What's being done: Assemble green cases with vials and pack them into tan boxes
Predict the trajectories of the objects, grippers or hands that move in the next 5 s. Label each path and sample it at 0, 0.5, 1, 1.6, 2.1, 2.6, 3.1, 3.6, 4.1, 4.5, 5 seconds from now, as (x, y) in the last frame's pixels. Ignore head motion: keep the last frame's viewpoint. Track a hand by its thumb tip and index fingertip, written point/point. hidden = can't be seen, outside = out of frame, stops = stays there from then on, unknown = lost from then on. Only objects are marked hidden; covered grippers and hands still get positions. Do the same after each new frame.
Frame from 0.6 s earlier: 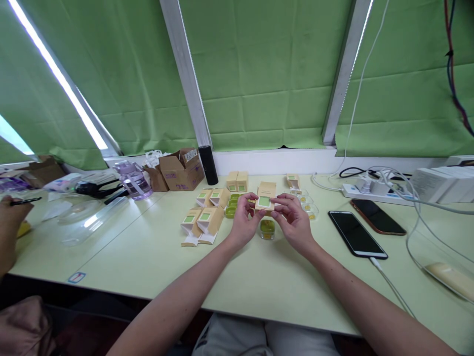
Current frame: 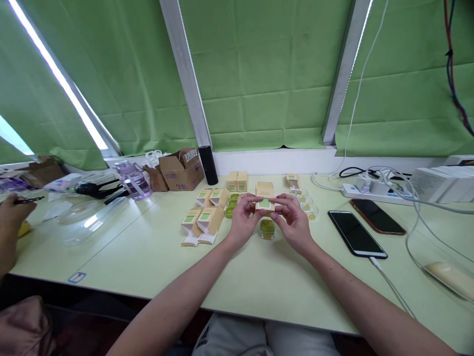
tan box with green label: (265, 196) (268, 189) (255, 192) (258, 209) (260, 214) (261, 215) (262, 216) (265, 220) (267, 225) stops
green case with clear cover: (267, 228) (267, 228) (267, 228) (273, 220) (277, 217) (278, 218) (277, 217) (286, 195) (274, 202) (271, 206) (268, 215)
left hand: (267, 210)/(261, 201) (264, 210)/(258, 192) (260, 203)/(252, 196) (254, 217)/(252, 202) (254, 211)/(251, 203) (255, 206)/(257, 201) (250, 215)/(255, 198) (253, 219)/(259, 201) (255, 222)/(263, 203) stops
right hand: (272, 212)/(271, 201) (269, 217)/(265, 202) (270, 222)/(262, 205) (275, 226)/(273, 220) (278, 223)/(276, 215) (279, 223)/(276, 214) (280, 224)/(275, 215) (284, 202)/(286, 191) (277, 208)/(274, 196) (276, 211)/(271, 200) (274, 222)/(271, 214)

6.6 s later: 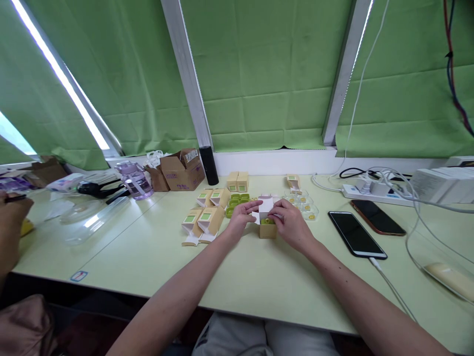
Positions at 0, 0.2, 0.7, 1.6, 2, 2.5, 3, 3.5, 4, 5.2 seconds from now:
left hand: (255, 222)/(264, 204) (254, 219)/(264, 204) (255, 219)/(263, 205) (267, 218)/(261, 206) (267, 219)/(261, 206) (267, 219)/(261, 206) (267, 218)/(258, 205) (268, 219)/(261, 209) (268, 219)/(261, 214) (267, 215)/(264, 211)
right hand: (273, 214)/(268, 219) (280, 209)/(273, 211) (286, 208)/(282, 204) (281, 215)/(281, 203) (279, 215)/(279, 204) (272, 214)/(277, 205) (271, 216)/(276, 206) (270, 216)/(276, 206) (276, 216)/(276, 207) (276, 223)/(276, 223)

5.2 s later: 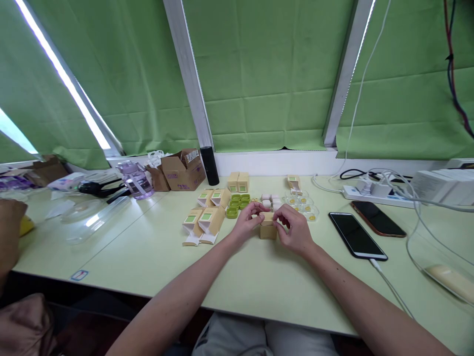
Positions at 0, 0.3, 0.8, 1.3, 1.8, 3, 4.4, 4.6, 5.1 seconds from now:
tan box with green label: (268, 226) (268, 227) (268, 226) (269, 226) (267, 224) (268, 221) (257, 184) (256, 184) (255, 178)
left hand: (268, 216)/(264, 211) (266, 220)/(264, 211) (266, 222)/(265, 211) (267, 220)/(264, 210) (262, 215)/(262, 207) (255, 212)/(256, 207) (254, 185)/(259, 176) (254, 186)/(259, 180) (261, 193)/(261, 188)
right hand: (277, 224)/(277, 224) (277, 224)/(277, 226) (277, 226)/(279, 229) (279, 227)/(276, 223) (276, 226)/(275, 217) (286, 226)/(281, 222) stops

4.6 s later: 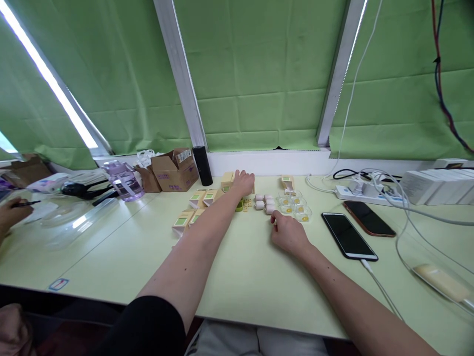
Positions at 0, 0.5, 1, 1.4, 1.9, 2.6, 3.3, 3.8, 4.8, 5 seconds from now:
green case shell: hidden hidden hidden hidden hidden (225, 213) (226, 214) (251, 222) (258, 216) (258, 216)
left hand: (248, 187)/(252, 181) (254, 194)/(255, 189) (257, 192)/(255, 183) (259, 191)/(254, 179) (246, 187)/(251, 185) (221, 216)/(225, 211) (220, 217)/(222, 221) (244, 225)/(248, 231) (250, 222)/(257, 211) (251, 221)/(257, 211)
right hand: (278, 229)/(273, 223) (277, 229)/(273, 223) (278, 230)/(273, 223) (278, 230)/(273, 223) (274, 229)/(273, 225) (272, 229)/(272, 228) (272, 228)/(272, 228) (265, 227)/(264, 218) (263, 223)/(262, 209) (264, 222)/(263, 208)

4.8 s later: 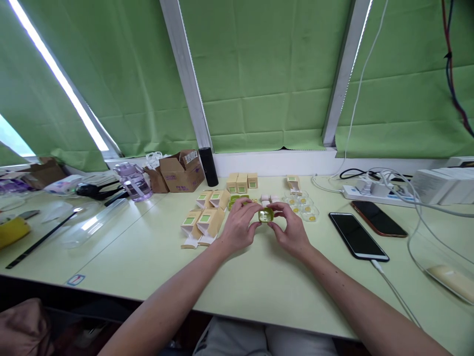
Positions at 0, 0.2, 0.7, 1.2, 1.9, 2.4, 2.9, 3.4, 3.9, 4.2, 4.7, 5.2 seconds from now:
green case shell: (266, 215) (266, 214) (266, 210) (266, 215) (266, 220) (247, 200) (247, 200) (253, 204) (260, 210) (262, 212) stops
small pale yellow insert: hidden hidden hidden hidden hidden hidden hidden hidden (274, 210) (280, 208) (273, 209) (266, 214)
left hand: (258, 221)/(264, 210) (258, 220)/(264, 210) (260, 214)/(260, 208) (258, 210)/(259, 219) (255, 222)/(270, 214) (251, 208)/(245, 193) (251, 209)/(243, 195) (257, 212)/(249, 197) (262, 220)/(257, 204) (264, 221)/(258, 205) (265, 222)/(260, 206) (266, 224)/(264, 208)
right hand: (271, 222)/(269, 208) (271, 221)/(270, 207) (272, 221)/(271, 203) (270, 223)/(267, 209) (267, 223)/(264, 210) (268, 223)/(259, 217) (258, 220)/(253, 219) (271, 221)/(264, 225) (277, 206)/(277, 207) (280, 203)/(280, 212) (272, 212)/(276, 209) (273, 217)/(266, 215)

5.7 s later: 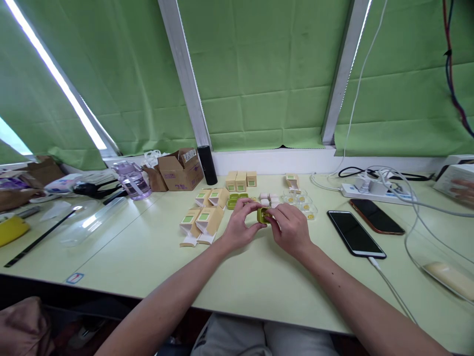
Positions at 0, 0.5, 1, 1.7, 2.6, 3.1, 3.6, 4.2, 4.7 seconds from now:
left hand: (265, 224)/(264, 208) (266, 225)/(265, 209) (266, 225)/(265, 209) (265, 222)/(261, 204) (260, 212)/(258, 214) stops
right hand: (271, 215)/(267, 216) (270, 215)/(266, 217) (270, 216)/(265, 219) (270, 220)/(263, 202) (270, 219)/(265, 207) stops

